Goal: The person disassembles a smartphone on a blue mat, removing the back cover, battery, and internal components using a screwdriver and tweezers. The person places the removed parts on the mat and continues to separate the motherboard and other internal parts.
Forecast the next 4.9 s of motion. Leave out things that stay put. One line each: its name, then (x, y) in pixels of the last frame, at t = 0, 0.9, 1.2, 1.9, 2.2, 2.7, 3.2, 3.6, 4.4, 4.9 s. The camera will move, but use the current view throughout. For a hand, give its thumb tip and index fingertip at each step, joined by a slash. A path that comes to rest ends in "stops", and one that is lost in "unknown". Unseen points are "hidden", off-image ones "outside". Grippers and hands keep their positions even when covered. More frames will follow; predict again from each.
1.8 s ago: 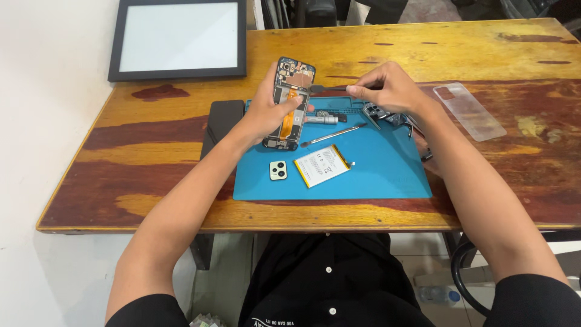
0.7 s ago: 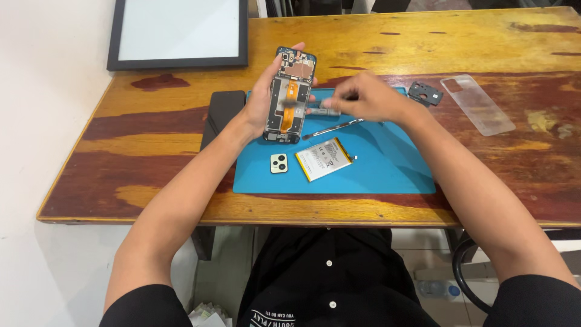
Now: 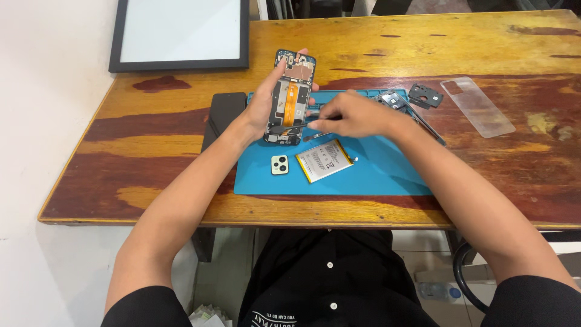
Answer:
black cleaning brush: (313, 123) (317, 110) (338, 90) (342, 83) (336, 91) (329, 126) (299, 138) (302, 138) (315, 84) (336, 70)
small charging board with speaker: (282, 140) (283, 140) (294, 162) stops
left hand: (281, 59)/(306, 48) (264, 53)/(309, 50) (285, 55)/(310, 75) (291, 64)/(288, 72) (290, 63)/(283, 72) (288, 66)/(283, 73) (290, 66)/(287, 70) (261, 52)/(311, 75) (269, 56)/(312, 73) (265, 55)/(308, 72)
right hand: (315, 131)/(329, 134) (318, 120)/(335, 121) (335, 96)/(353, 99) (342, 84)/(367, 94) (336, 97)/(354, 103) (331, 130)/(346, 126) (295, 143)/(320, 141) (300, 142)/(315, 134) (313, 90)/(333, 94) (337, 72)/(363, 83)

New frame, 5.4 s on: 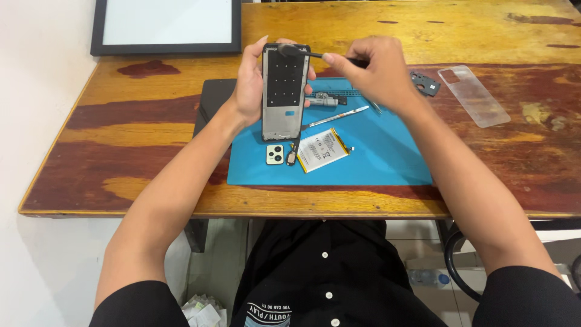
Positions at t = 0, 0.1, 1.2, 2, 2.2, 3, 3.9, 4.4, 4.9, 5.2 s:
opened phone chassis with orange flex cable: (285, 92) (282, 93) (273, 84) (278, 83) (289, 78) (286, 70) stops
black cleaning brush: (328, 57) (344, 54) (321, 114) stops
small charging board with speaker: (292, 153) (292, 153) (292, 153) (292, 154) (293, 153) (297, 115) (291, 115) (290, 116) (289, 118) (284, 118)
left hand: (261, 40)/(304, 53) (258, 38)/(302, 57) (283, 48)/(275, 50) (287, 54)/(286, 48) (297, 62)/(299, 57) (254, 47)/(302, 50) (253, 48)/(299, 51) (254, 46)/(301, 53) (256, 44)/(305, 51) (250, 41)/(302, 48)
right hand: (330, 60)/(357, 74) (342, 56)/(367, 73) (328, 124)/(336, 108) (304, 147)/(297, 141) (304, 149)/(299, 144) (302, 109)/(306, 109) (298, 110)/(311, 101) (296, 112)/(312, 99) (292, 128)/(288, 114) (291, 127)/(285, 115)

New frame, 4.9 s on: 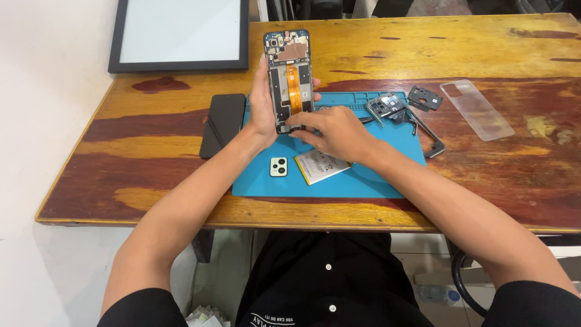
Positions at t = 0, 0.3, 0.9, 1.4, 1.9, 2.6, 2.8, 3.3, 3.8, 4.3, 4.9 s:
opened phone chassis with orange flex cable: (290, 82) (287, 82) (284, 82) (279, 80) (288, 70) (312, 52) stops
small charging board with speaker: (291, 129) (287, 129) (288, 122) (287, 117) (301, 115) (317, 100) stops
left hand: (260, 58)/(307, 64) (255, 56)/(305, 61) (265, 58)/(299, 62) (263, 58)/(293, 60) (292, 63)/(302, 68) (313, 97)/(313, 81) (312, 97)/(311, 82) (309, 99)/(308, 83) (310, 97)/(309, 82) stops
right hand: (295, 138)/(291, 125) (294, 137)/(288, 125) (301, 132)/(292, 121) (305, 109)/(319, 90) (308, 103)/(311, 111) (323, 93)/(323, 91) (322, 94)/(321, 91) (330, 83)/(325, 97) (331, 92)/(323, 92) (330, 94)/(322, 93) (327, 93)/(322, 90)

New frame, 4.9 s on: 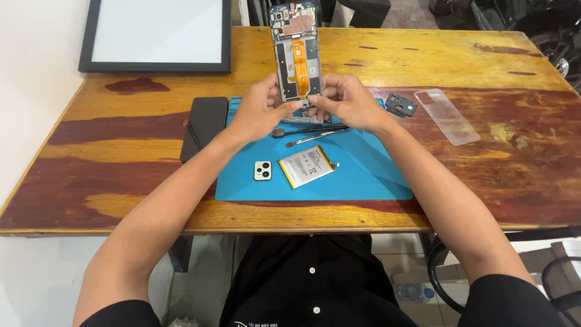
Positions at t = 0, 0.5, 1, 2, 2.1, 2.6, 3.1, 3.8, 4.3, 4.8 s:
opened phone chassis with orange flex cable: (297, 58) (299, 58) (268, 78) (247, 82) (247, 82) (253, 85) (251, 82) (246, 79) stops
metal pry tool: (317, 136) (317, 136) (317, 136) (301, 137) (302, 136) (298, 115) (312, 112) (317, 112) stops
small charging board with speaker: (303, 105) (306, 105) (280, 121) (259, 121) (258, 121) (267, 126) (266, 126) (267, 120) stops
left hand: (299, 105)/(296, 85) (298, 97)/(301, 85) (256, 55)/(295, 65) (248, 63)/(263, 67) (243, 61)/(262, 66) (229, 55)/(274, 64) (223, 54)/(274, 60) (221, 54)/(267, 56) stops
right hand: (311, 99)/(307, 96) (310, 98)/(303, 94) (293, 113)/(291, 117) (303, 144)/(301, 138) (303, 145)/(302, 138) (289, 121)/(290, 111) (299, 117)/(305, 113) (300, 115)/(306, 111) (298, 113)/(305, 110) (298, 111)/(307, 107)

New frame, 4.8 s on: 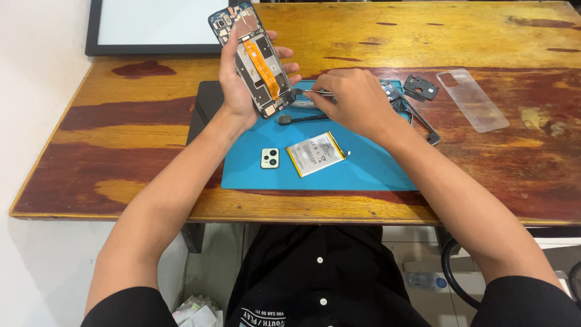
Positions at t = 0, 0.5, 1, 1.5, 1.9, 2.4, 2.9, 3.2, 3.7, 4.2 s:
opened phone chassis with orange flex cable: (253, 62) (255, 62) (270, 70) (277, 74) (280, 75) (283, 78) (279, 79) (269, 70) (257, 63) (269, 74)
metal pry tool: (328, 94) (321, 97) (308, 108) (295, 107) (294, 111) (291, 115) (289, 135) (286, 136) (337, 79) (319, 93)
small charging board with speaker: (277, 107) (276, 109) (277, 118) (278, 120) (277, 121) (277, 124) (275, 143) (275, 144) (338, 89) hidden
left hand: (229, 36)/(275, 35) (230, 34)/(278, 37) (238, 33)/(297, 48) (248, 38)/(302, 56) (253, 39)/(306, 57) (259, 44)/(306, 66) (254, 43)/(305, 67) (241, 38)/(294, 55) (233, 29)/(282, 48) (263, 42)/(292, 59)
right hand: (309, 96)/(319, 91) (305, 99)/(313, 95) (301, 111)/(297, 105) (300, 111)/(294, 107) (301, 114)/(294, 110) (299, 116)/(292, 113) (284, 151)/(277, 138) (279, 149)/(281, 140) (338, 85)/(340, 82) (319, 110)/(324, 101)

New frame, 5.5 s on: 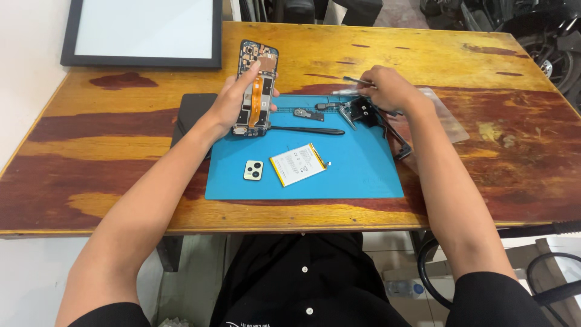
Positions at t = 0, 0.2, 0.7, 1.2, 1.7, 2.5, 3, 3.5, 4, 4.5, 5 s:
black cleaning brush: (304, 130) (304, 130) (304, 130) (304, 130) (304, 130) (304, 130) (302, 129) (357, 108) (353, 108) stops
metal pry tool: (366, 83) (358, 87) (343, 93) (361, 88) (369, 90) (377, 98) stops
white battery with yellow edges: (298, 164) (298, 164) (298, 164) (298, 164) (298, 164) (298, 164) (298, 164) (298, 164) (298, 164) (294, 166) (310, 135)
silver glue tube: (350, 92) (339, 97) (323, 99) (329, 100) (329, 100) (329, 100) (329, 100) (329, 100) (329, 100) (329, 100) hidden
left hand: (255, 64)/(274, 78) (257, 64)/(275, 80) (234, 57)/(277, 74) (233, 59)/(278, 71) (232, 58)/(276, 77) (232, 60)/(276, 69) (232, 56)/(278, 72) (217, 50)/(267, 63) (230, 55)/(273, 72) stops
right hand: (363, 91)/(361, 87) (354, 95)/(352, 88) (337, 99)/(334, 91) (360, 86)/(355, 84) (365, 90)/(358, 86) (309, 118)/(307, 105) (310, 136)/(307, 126) (357, 116)/(361, 107) (317, 114)/(317, 107) (310, 179)/(304, 146) (314, 117)/(305, 116)

